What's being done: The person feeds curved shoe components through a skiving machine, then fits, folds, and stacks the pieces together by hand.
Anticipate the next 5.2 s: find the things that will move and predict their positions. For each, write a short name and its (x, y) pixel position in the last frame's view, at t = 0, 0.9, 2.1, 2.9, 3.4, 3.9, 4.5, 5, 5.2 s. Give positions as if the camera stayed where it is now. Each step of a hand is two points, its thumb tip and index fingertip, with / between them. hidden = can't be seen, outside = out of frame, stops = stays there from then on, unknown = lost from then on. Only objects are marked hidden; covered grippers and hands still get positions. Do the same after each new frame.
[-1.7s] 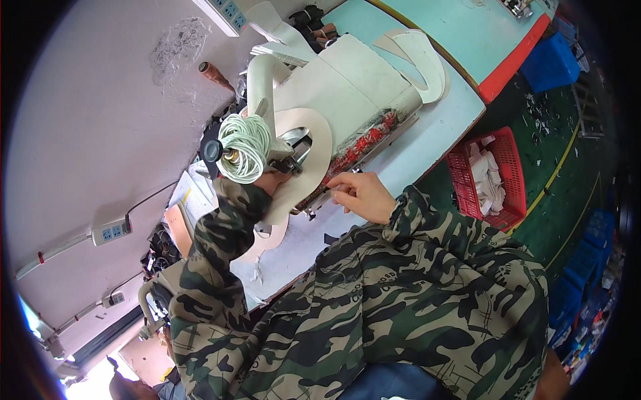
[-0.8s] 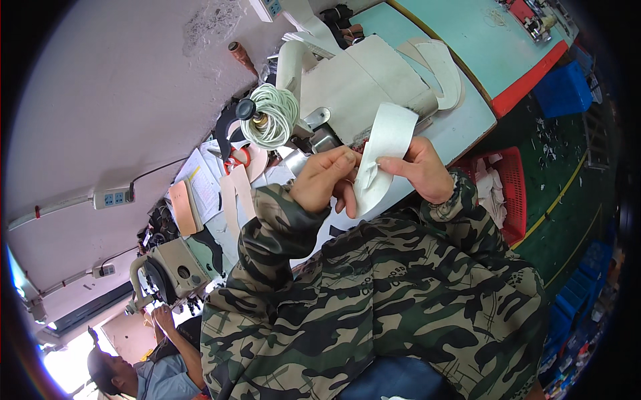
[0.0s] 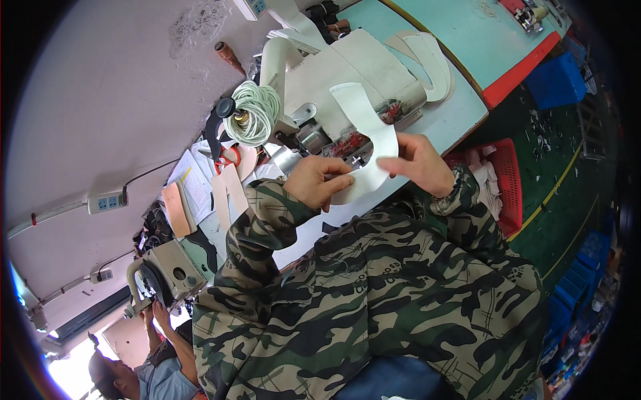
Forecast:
curved cream shoe piece: (382, 140) (384, 142) (438, 66) stops
curved cream shoe piece: (234, 187) (234, 187) (255, 202) (283, 175) (319, 151) (328, 132) (378, 142) (387, 128) (391, 118)
left hand: (348, 180)/(351, 182) (361, 170)/(362, 185) (256, 196)/(259, 189) (284, 164)/(281, 171) (274, 165)/(271, 169) (289, 154)/(285, 156) (338, 162)/(346, 166) (347, 175)/(352, 171) (357, 156)/(357, 145)
right hand: (381, 159)/(375, 153) (378, 174)/(372, 165) (392, 126)/(383, 111) (323, 179)/(318, 174) (338, 180)/(336, 178) (346, 181)/(343, 174) (381, 129)/(371, 119) (386, 124)/(375, 116) (402, 103)/(389, 94)

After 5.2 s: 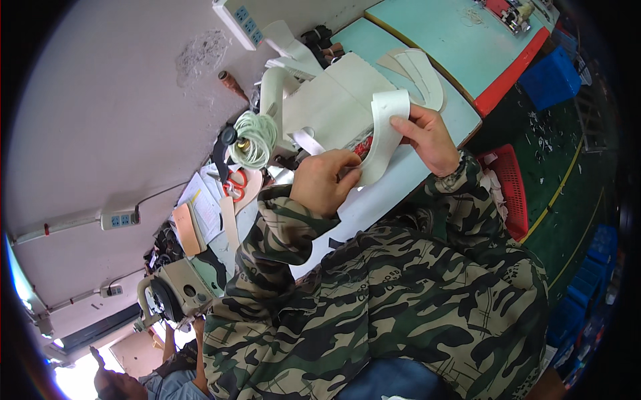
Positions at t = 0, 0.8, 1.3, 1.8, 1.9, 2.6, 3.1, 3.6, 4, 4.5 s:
curved cream shoe piece: (387, 135) (440, 83) (433, 85) stops
curved cream shoe piece: (229, 217) (237, 226) (308, 219) (300, 199) (302, 198) (296, 192) (302, 180) (324, 157) (353, 136) (394, 147)
left hand: (359, 172)/(359, 162) (270, 236)/(267, 239) (336, 224)/(326, 203) (304, 192)/(301, 200) (303, 191)/(298, 196) (298, 181)/(294, 164) (301, 173)/(297, 132) (308, 166)/(304, 151) (324, 183)/(328, 188) (374, 173)/(377, 177)
right hand: (397, 120)/(386, 113) (449, 88)/(459, 85) (321, 213)/(318, 196) (328, 195)/(325, 191) (329, 191)/(327, 187) (327, 197)/(324, 189) (332, 196)/(329, 191) (348, 199)/(347, 193) (358, 192)/(352, 176) (413, 137)/(405, 125)

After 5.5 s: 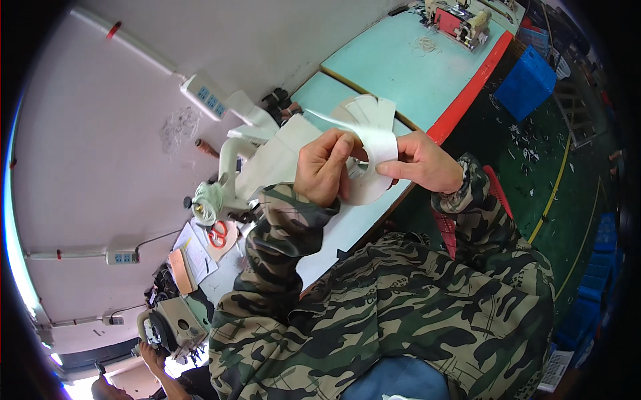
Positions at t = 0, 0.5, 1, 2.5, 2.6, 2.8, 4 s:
curved cream shoe piece: (379, 150) (405, 158) (406, 147) hidden hidden hidden hidden
stack of cream shoe pieces: (364, 112) (364, 112) (364, 112) (386, 155) (387, 155) (391, 165) (375, 156)
left hand: (346, 136)/(360, 147) (389, 160)/(389, 164) (385, 171)/(380, 169) (375, 181)/(383, 170) (374, 180)/(383, 168) (364, 179)/(368, 173) (339, 128)/(341, 115)
right hand: (382, 168)/(373, 165) (410, 160)/(400, 151) (398, 144)/(390, 137) (418, 156)/(416, 127) (411, 159)/(405, 132) (416, 136)/(409, 109) (369, 161)/(366, 156)

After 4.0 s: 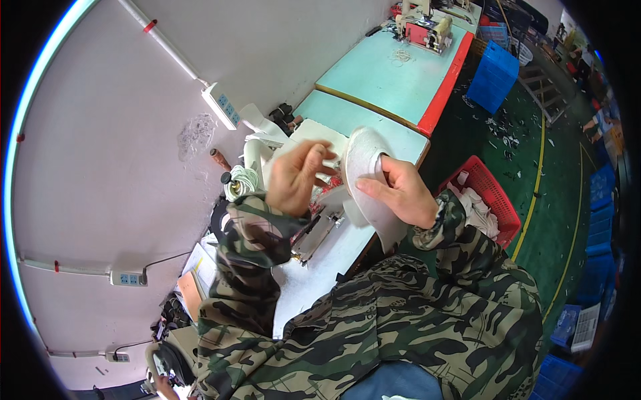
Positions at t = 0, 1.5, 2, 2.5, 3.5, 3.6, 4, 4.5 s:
stack of cream shoe pieces: (368, 180) (385, 252) (372, 247) (372, 246) (420, 188) (425, 198) (470, 194) (496, 181)
left hand: (330, 154)/(332, 138) (259, 250)/(255, 246) (263, 205)/(262, 199) (194, 172)/(195, 166) (398, 206)/(393, 209) (417, 202)/(409, 205) (460, 205)/(456, 196) (574, 146)/(580, 162)
right hand: (362, 185)/(359, 179) (391, 250)/(380, 242) (379, 249)/(367, 243) (377, 255)/(363, 239) (402, 226)/(398, 222) (420, 206)/(417, 202) (462, 204)/(456, 201) (500, 171)/(499, 171)

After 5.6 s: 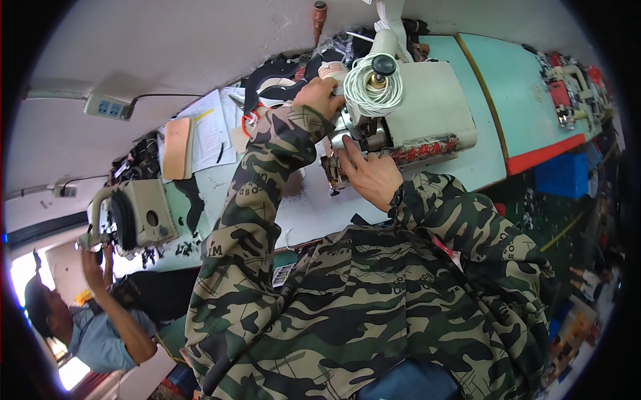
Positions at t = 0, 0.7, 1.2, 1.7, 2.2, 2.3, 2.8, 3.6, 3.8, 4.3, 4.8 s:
bunch of beige curved pieces: hidden hidden (314, 106) (324, 99) (288, 78) (262, 70) (283, 170) (287, 170) (285, 173) (288, 170) (291, 168)
left hand: (340, 97)/(334, 84) (360, 94)/(353, 88) (308, 130)/(288, 104) (320, 121)/(306, 89) (273, 54)/(284, 51) (243, 43)/(254, 32) (303, 207)/(313, 180) (319, 186)/(301, 181) (320, 186)/(299, 180) (321, 189)/(305, 166) (304, 175)/(299, 167)
right hand: (360, 173)/(346, 151) (378, 168)/(364, 144) (379, 171)/(366, 148) (380, 178)/(373, 148) (381, 184)/(383, 144) (374, 185)/(375, 145) (332, 210)/(332, 184) (347, 215)/(345, 201) (341, 219)/(337, 202) (335, 214)/(329, 196) (330, 208)/(321, 191)

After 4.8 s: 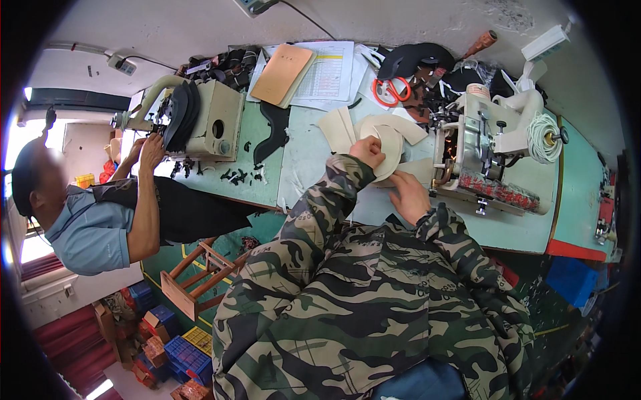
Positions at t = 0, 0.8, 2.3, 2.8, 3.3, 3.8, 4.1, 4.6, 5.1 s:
curved black shoe piece: hidden (339, 151) (411, 149) (428, 71) stops
curved beige shoe piece: hidden (385, 128) (385, 128) (385, 128) (383, 130) (381, 122) (345, 99) (355, 112) (355, 112)
curved black shoe piece: (275, 132) (275, 132) (275, 132) (275, 132) (275, 132) (275, 132) (275, 132) (282, 117) (413, 67)
left hand: (384, 156)/(382, 146) (328, 151)/(328, 146) (376, 169)/(379, 172) (375, 166)/(373, 162) (387, 172)/(382, 161) (376, 117)/(371, 114) (328, 111)/(319, 107) (284, 135)/(272, 131) (401, 91)/(388, 81)
right hand: (393, 196)/(394, 178) (380, 188)/(378, 188) (404, 162)/(402, 153) (428, 106)/(422, 108) (410, 190)/(405, 189) (388, 204)/(387, 179) (384, 201)/(385, 182) (399, 208)/(402, 198) (400, 208)/(401, 198)

